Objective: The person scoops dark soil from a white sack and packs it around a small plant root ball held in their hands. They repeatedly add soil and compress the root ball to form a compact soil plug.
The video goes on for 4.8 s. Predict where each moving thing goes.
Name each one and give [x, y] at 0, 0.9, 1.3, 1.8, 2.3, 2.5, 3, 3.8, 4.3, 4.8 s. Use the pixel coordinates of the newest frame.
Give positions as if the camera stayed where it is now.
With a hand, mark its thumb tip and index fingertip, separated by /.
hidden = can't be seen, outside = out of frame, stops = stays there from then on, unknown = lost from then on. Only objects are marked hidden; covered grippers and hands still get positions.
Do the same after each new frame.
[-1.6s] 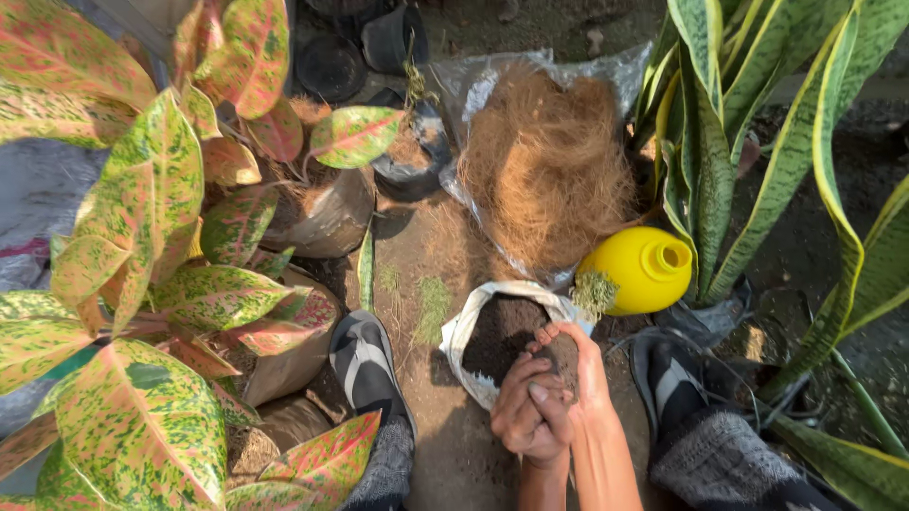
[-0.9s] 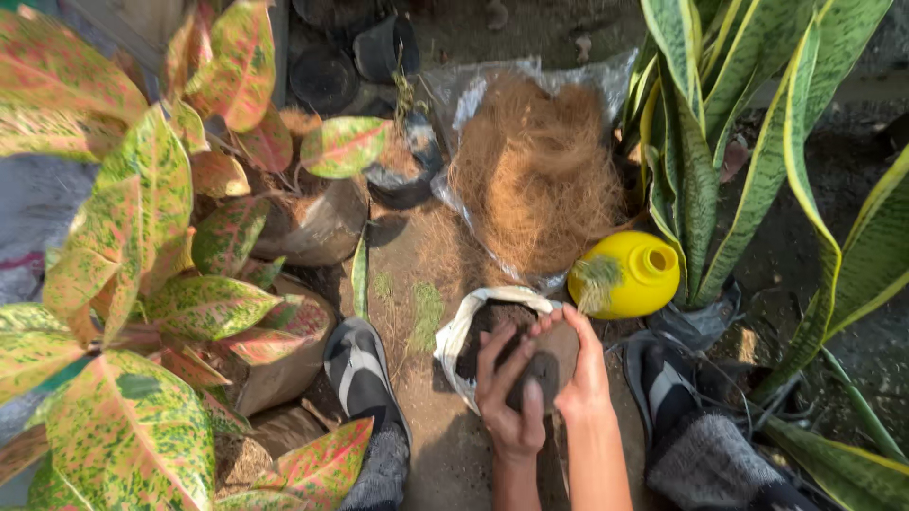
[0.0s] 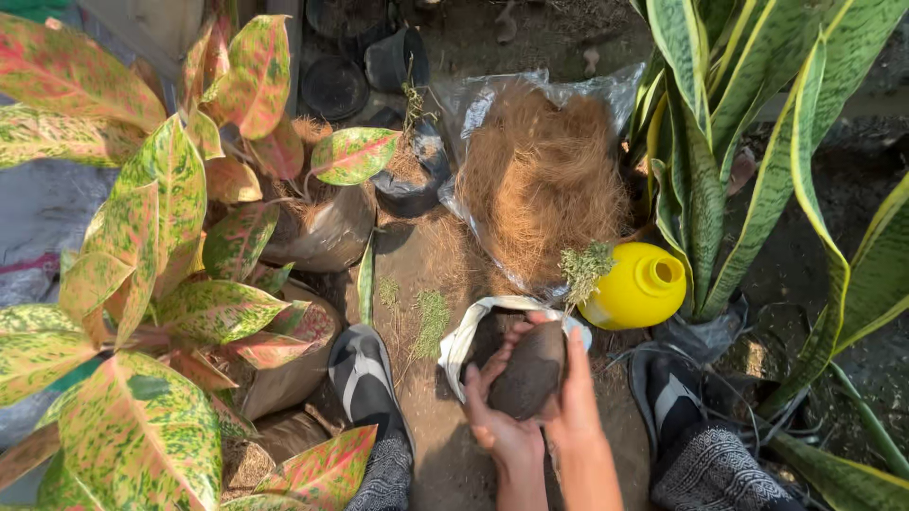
small plant with dark soil root ball: [531, 369] [525, 362] [520, 378] [502, 361] [522, 351] [526, 354] [503, 347] [528, 352] [544, 364] [507, 370]
left hand: [471, 367]/[501, 357] [538, 354]/[545, 352] [500, 340]/[526, 351] [464, 342]/[485, 328] [482, 340]/[497, 324] [480, 337]/[491, 319] [522, 353]/[507, 322] [498, 342]/[511, 320] [479, 336]/[500, 328] [479, 352]/[509, 318]
right hand: [576, 326]/[534, 319] [575, 341]/[581, 309] [605, 339]/[570, 312] [527, 356]/[519, 333] [536, 356]/[528, 333] [548, 346]/[517, 344] [555, 348]/[541, 317] [567, 339]/[548, 330] [542, 348]/[530, 339] [544, 348]/[528, 329]

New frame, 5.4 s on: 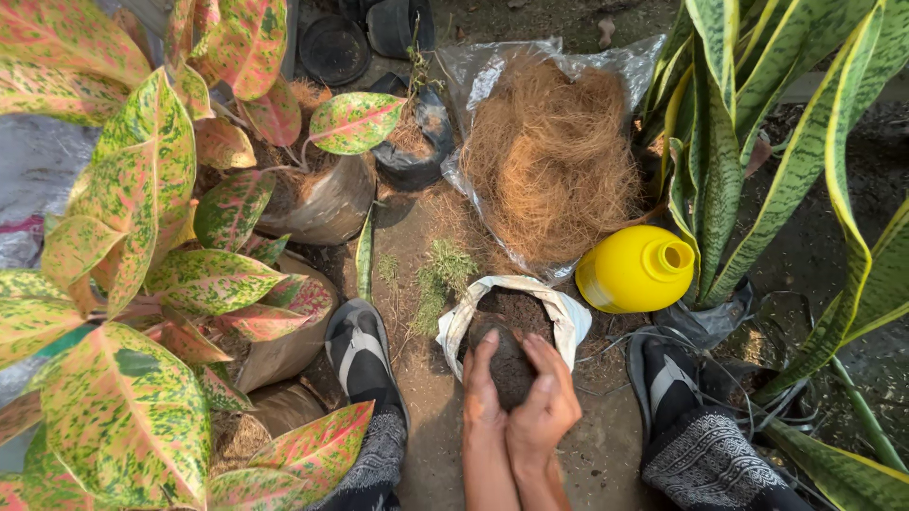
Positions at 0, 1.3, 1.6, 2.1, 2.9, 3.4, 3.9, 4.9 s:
small plant with dark soil root ball: [507, 366] [534, 354] [513, 367] [493, 365] [529, 368] [516, 355] [519, 366] [516, 366]
left hand: [491, 334]/[504, 325] [510, 323]/[519, 305] [490, 320]/[510, 312] [453, 322]/[484, 327] [519, 329]/[528, 333] [493, 314]/[517, 318] [488, 323]/[494, 297] [494, 328]/[501, 322]
right hand: [550, 369]/[529, 345] [574, 335]/[550, 323] [551, 341]/[530, 331] [510, 392]/[500, 367] [564, 376]/[545, 371] [545, 362]/[545, 335] [541, 348]/[525, 342] [577, 347]/[544, 318]

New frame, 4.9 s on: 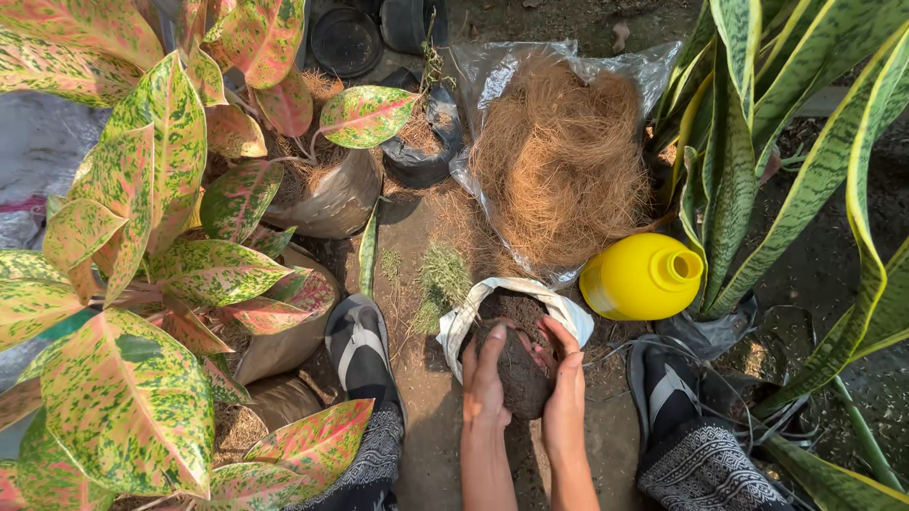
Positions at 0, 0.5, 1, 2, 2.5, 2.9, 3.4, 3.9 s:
left hand: [498, 330]/[505, 324] [501, 328]/[519, 312] [514, 333]/[534, 319] [522, 336]/[538, 326] [511, 330]/[530, 320] [531, 337]/[530, 320] [530, 339]/[523, 321] [482, 327]/[518, 318]
right hand: [582, 353]/[549, 322] [535, 352]/[531, 331] [555, 346]/[534, 333] [546, 351]/[532, 329] [543, 356]/[533, 331] [567, 350]/[547, 325] [566, 353]/[545, 326] [580, 343]/[549, 328]

